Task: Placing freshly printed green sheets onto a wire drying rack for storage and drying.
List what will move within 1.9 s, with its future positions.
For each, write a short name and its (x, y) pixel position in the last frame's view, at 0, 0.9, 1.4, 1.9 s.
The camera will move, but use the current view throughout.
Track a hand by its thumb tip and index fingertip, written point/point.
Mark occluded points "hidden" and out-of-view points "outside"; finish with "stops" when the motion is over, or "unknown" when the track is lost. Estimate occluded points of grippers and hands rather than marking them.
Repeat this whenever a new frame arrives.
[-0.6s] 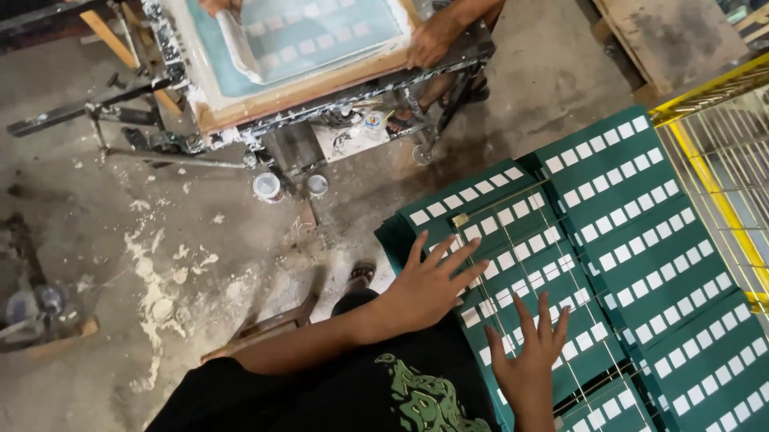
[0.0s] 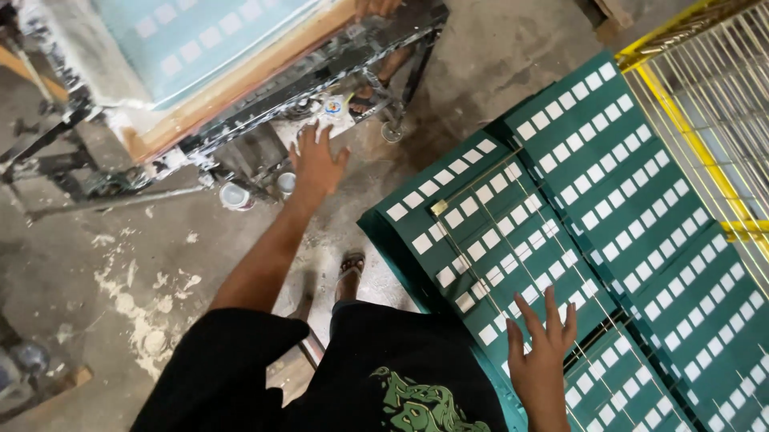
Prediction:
green sheet printed with white squares: hidden (334, 13) (657, 305) outside
left hand: (347, 152)/(329, 126) (341, 69)/(355, 50) (690, 381)/(717, 354) outside
right hand: (505, 327)/(512, 302) (494, 386)/(523, 369) (582, 409)/(651, 405) outside

